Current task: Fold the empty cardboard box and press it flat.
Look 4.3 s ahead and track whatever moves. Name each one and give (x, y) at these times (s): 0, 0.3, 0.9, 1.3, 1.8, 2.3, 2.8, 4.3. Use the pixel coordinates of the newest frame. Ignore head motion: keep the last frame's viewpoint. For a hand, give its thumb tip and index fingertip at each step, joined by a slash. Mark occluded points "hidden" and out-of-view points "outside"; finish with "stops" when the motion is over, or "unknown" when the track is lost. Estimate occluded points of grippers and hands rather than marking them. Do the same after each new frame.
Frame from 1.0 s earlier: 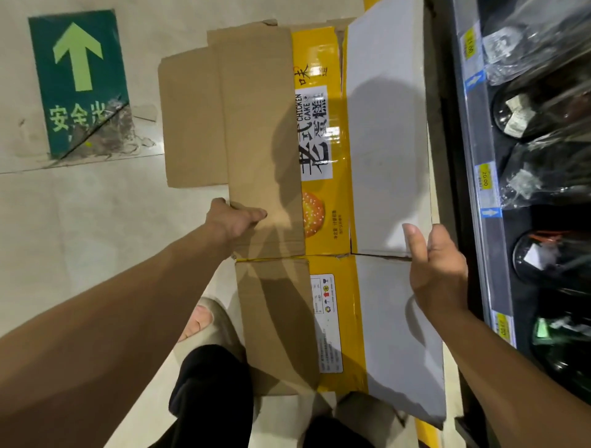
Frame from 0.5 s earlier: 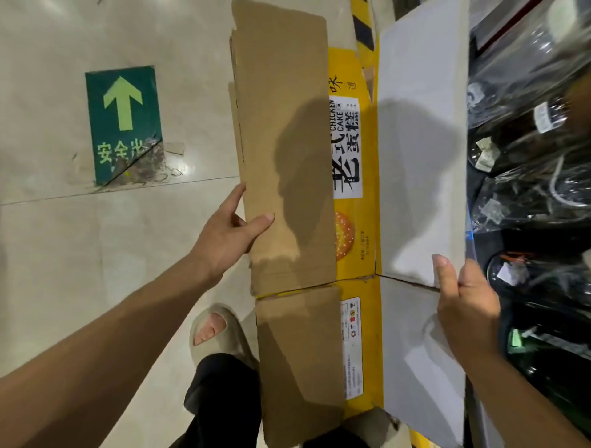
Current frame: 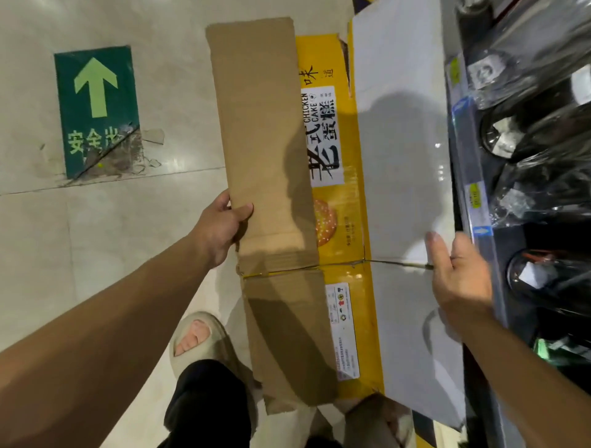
flattened yellow, brown and white cardboard box: (337, 222) (323, 225) (324, 222) (316, 216) (299, 221) (212, 125) hidden hidden
left hand: (251, 207)/(249, 190) (260, 247)/(230, 223) (275, 285)/(251, 282) (253, 251)/(249, 244) (234, 238)/(228, 235) outside/(43, 182) unknown
right hand: (435, 233)/(447, 262) (395, 236)/(402, 242) (390, 259)/(412, 256) (386, 249)/(401, 252) (369, 247)/(370, 250) (427, 180)/(432, 220) unknown

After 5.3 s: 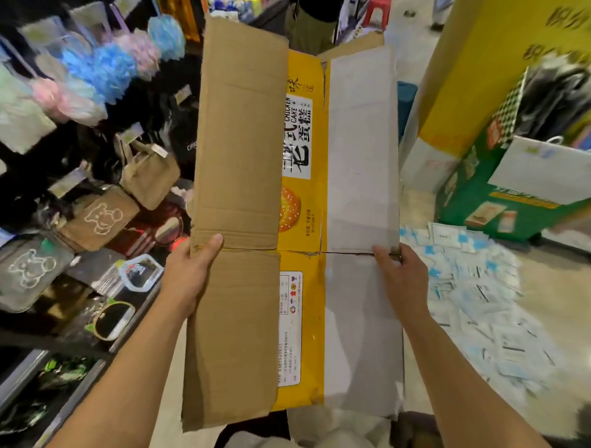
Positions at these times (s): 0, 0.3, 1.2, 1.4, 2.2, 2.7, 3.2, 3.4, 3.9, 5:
flattened yellow, brown and white cardboard box: (297, 224) (318, 173) (373, 104) (375, 98) (382, 129) (373, 158) (368, 170) (367, 171) (369, 171) (368, 180)
left hand: (220, 235)/(219, 235) (257, 169)/(255, 176) (335, 92)/(330, 100) (340, 88)/(336, 96) (360, 121)/(355, 127) (353, 151)/(349, 156) (350, 164)/(346, 169) (352, 163)/(345, 164) (355, 162)/(351, 159) (354, 170)/(346, 170)
right hand: (377, 245)/(382, 259) (380, 194)/(383, 207) (413, 117)/(414, 131) (410, 110)/(411, 118) (406, 140)/(407, 146) (394, 165)/(395, 169) (385, 181)/(386, 185) (385, 181)/(386, 186) (387, 180)/(388, 186) (385, 187)/(388, 194)

